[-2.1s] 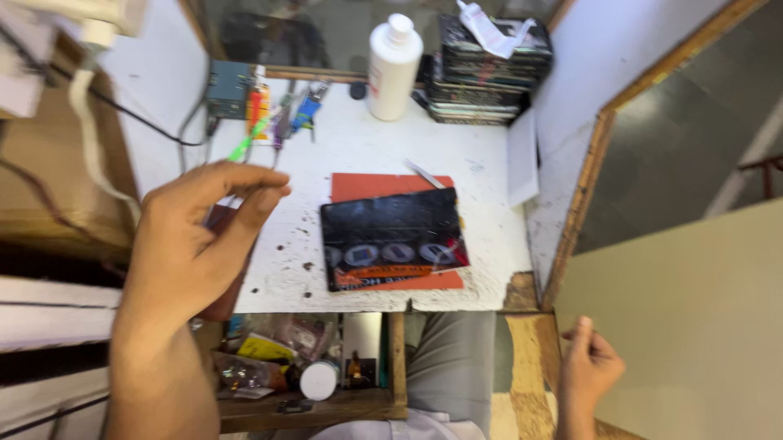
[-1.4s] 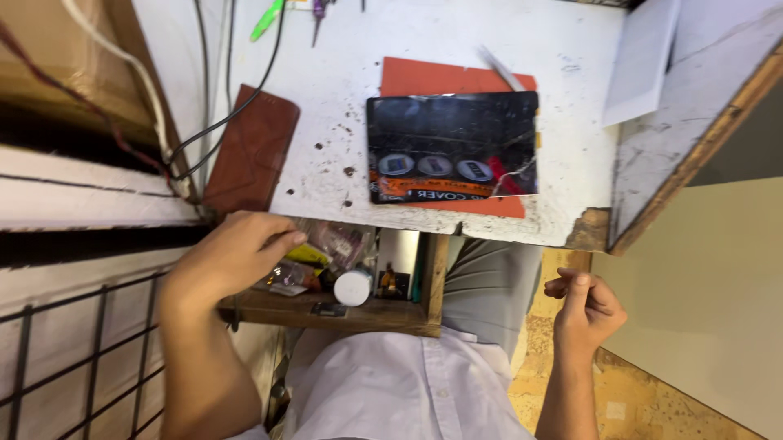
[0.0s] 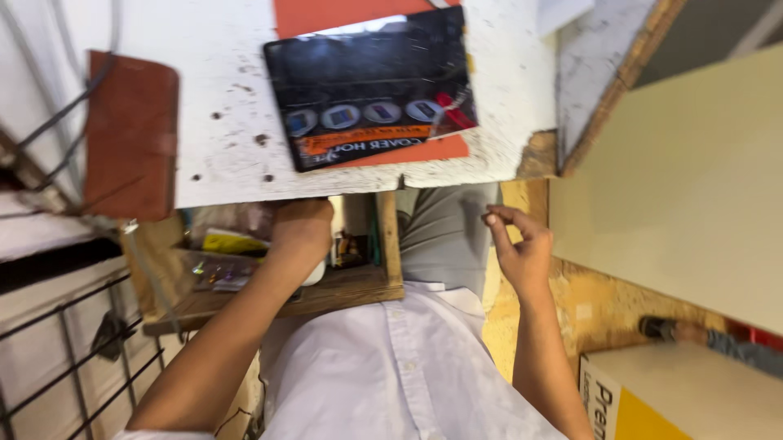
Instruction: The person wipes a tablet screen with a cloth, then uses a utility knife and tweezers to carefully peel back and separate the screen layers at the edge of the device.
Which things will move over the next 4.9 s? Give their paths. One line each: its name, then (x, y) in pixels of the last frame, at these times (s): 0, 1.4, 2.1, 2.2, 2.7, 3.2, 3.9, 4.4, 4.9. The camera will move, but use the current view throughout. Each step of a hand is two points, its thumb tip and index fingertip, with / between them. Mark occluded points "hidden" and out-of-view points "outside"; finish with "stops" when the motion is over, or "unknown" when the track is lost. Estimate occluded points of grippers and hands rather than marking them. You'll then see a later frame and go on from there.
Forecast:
small white cloth: hidden (347, 166) (322, 126) (307, 124) (401, 43) (385, 31) (433, 78) (437, 105) (366, 119)
left hand: (325, 225)/(326, 222) (333, 148)/(319, 140) (227, 62)/(226, 72) (227, 62)/(227, 71) (230, 63)/(230, 72) stops
right hand: (491, 218)/(491, 211) (443, 297)/(445, 293) (328, 203)/(333, 131) (313, 203)/(319, 130) (359, 90)/(411, 35) (336, 85)/(394, 5) (384, 126)/(448, 65) (399, 154)/(454, 93) (329, 182)/(376, 110)

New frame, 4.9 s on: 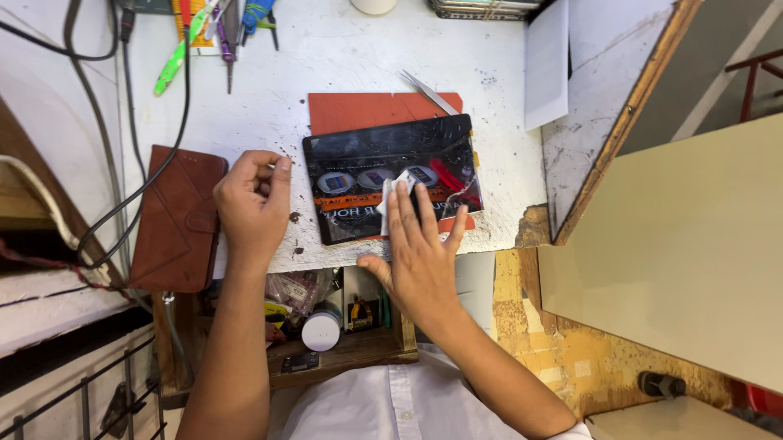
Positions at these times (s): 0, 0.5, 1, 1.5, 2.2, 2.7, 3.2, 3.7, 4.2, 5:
small white cloth: (394, 202) (419, 204) (360, 193) (336, 157) (321, 190) (306, 161) (385, 186) (449, 184) (420, 186) (478, 204)
right hand: (361, 257)/(402, 194) (382, 247)/(428, 189) (340, 243)/(373, 174) (314, 205)/(350, 140) (295, 257)/(320, 183) (282, 233)/(308, 148) (345, 251)/(381, 178) (417, 222)/(452, 174) (399, 231)/(418, 179) (489, 201)/(485, 198)

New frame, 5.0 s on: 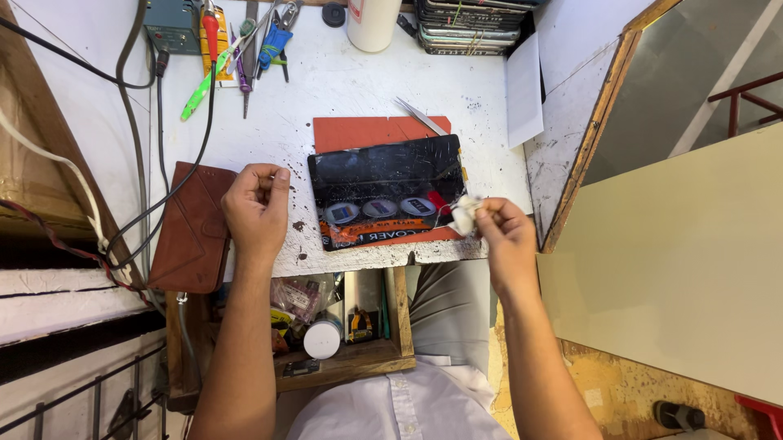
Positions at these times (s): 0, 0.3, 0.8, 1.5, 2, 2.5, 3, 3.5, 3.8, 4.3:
small white cloth: (465, 214) (458, 206) (448, 187) (451, 174) (451, 171) (440, 137) (424, 142) (306, 159) (315, 212) (406, 211)
metal tweezers: (421, 117) (421, 117) (421, 117) (421, 117) (435, 118) (360, 105) stops
left hand: (285, 171)/(284, 177) (285, 169)/(284, 175) (285, 168)/(284, 175) (332, 158)/(331, 159) (413, 109)/(416, 108) (306, 133)/(297, 123) (269, 180)/(267, 180) stops
right hand: (475, 211)/(470, 209) (473, 204)/(469, 195) (456, 186)/(456, 181) (457, 173)/(458, 172) (456, 173)/(459, 171) (446, 137)/(447, 134) (434, 140)/(434, 140) (318, 157)/(315, 154) (320, 205)/(322, 208) (415, 211)/(414, 209)

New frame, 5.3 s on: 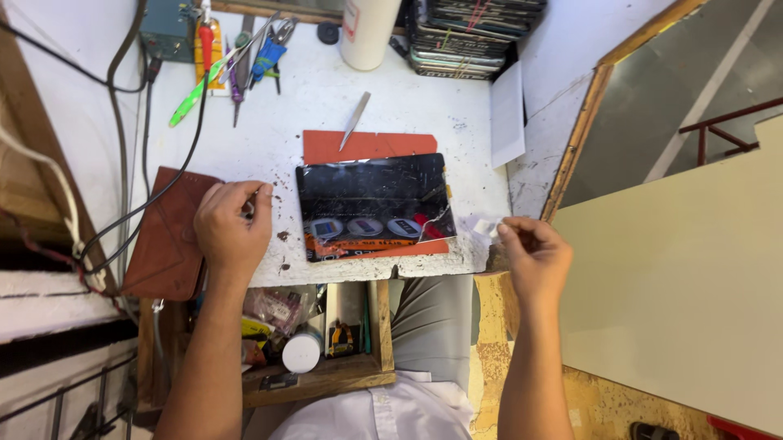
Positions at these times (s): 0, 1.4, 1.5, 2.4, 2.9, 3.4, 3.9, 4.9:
black tablet with cracked screen: (376, 207) (377, 206) (376, 206) (370, 196) (370, 196) (369, 189) (370, 197) (368, 182)
small white cloth: (483, 230) (492, 90) stops
green utility knife: (366, 325) (366, 325) (366, 325) (371, 317) (335, 359) (436, 232) (458, 92) (447, 88)
left hand: (267, 186)/(263, 189) (296, 200)/(289, 188) (295, 202)/(284, 187) (374, 330)/(371, 318) (339, 355)/(328, 360) (377, 140)/(356, 127) (378, 166)/(358, 135) (332, 165)/(317, 181)
right hand: (504, 226)/(506, 219) (448, 218)/(461, 197) (449, 211)/(463, 189) (411, 267)/(454, 214) (432, 264)/(454, 231) (437, 218)/(422, 208) (458, 98)/(451, 86) (443, 98)/(439, 68)

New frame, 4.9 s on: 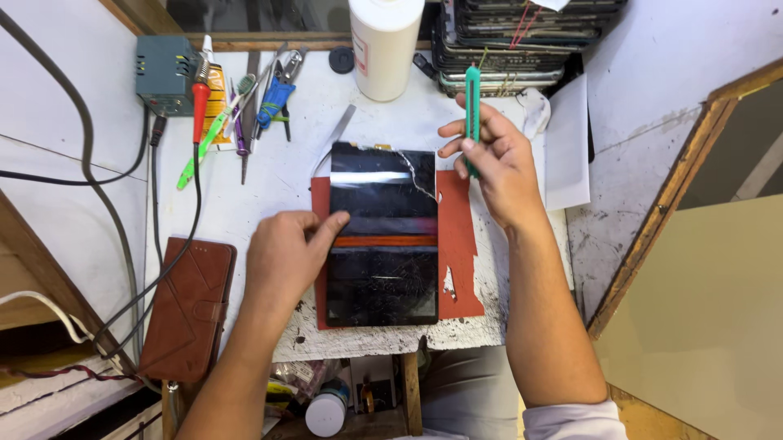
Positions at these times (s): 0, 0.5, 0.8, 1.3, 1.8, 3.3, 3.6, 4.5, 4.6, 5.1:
green utility knife: (472, 121) (440, 123) (420, 143) (402, 168) (424, 161) (419, 173) (417, 168) (443, 146) (443, 146) (440, 155)
metal tweezers: (336, 134) (321, 121) (323, 115) (323, 115) (323, 115) (323, 115) (323, 115) (323, 115) (323, 115) (320, 125)
left hand: (341, 220)/(325, 237) (316, 143)/(310, 131) (343, 130)/(342, 119) (365, 147)/(365, 145) (377, 154)/(375, 153) (382, 166)/(381, 170) (373, 157)/(381, 163) (356, 150)/(352, 129) (366, 163)/(357, 136) (363, 162)/(351, 136)
right hand: (467, 135)/(461, 96) (443, 162)/(441, 97) (430, 168)/(416, 118) (408, 188)/(389, 155) (422, 169)/(409, 142) (406, 177)/(401, 156) (407, 176)/(404, 153) (432, 145)/(435, 129) (435, 147)/(438, 131) (425, 156)/(427, 141)

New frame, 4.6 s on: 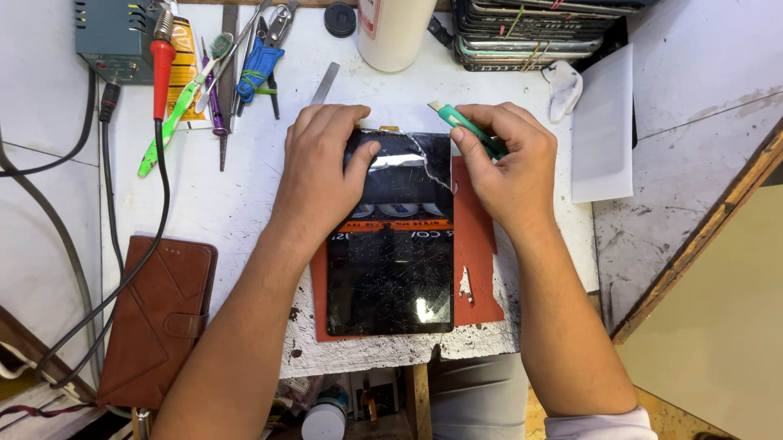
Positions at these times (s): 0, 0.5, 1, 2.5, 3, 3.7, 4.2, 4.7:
black tablet with cracked screen: (390, 230) (392, 230) (393, 228) (397, 224) (396, 245) (406, 259) stops
green utility knife: (470, 130) (464, 141) (463, 142) (523, 103) (471, 153) (458, 160) (458, 148) (453, 159)
left hand: (374, 146)/(364, 113) (370, 144)/(356, 113) (344, 133)/(335, 110) (341, 120)/(348, 107) (343, 132)/(333, 145) (367, 146)/(363, 146) (400, 157)/(397, 138) (404, 161)/(395, 149)
right hand: (457, 130)/(461, 112) (444, 141)/(447, 122) (439, 146)/(443, 126) (528, 98)/(550, 76) (454, 147)/(457, 143) (443, 158)/(443, 151) (448, 149)/(445, 135) (440, 156)/(436, 144)

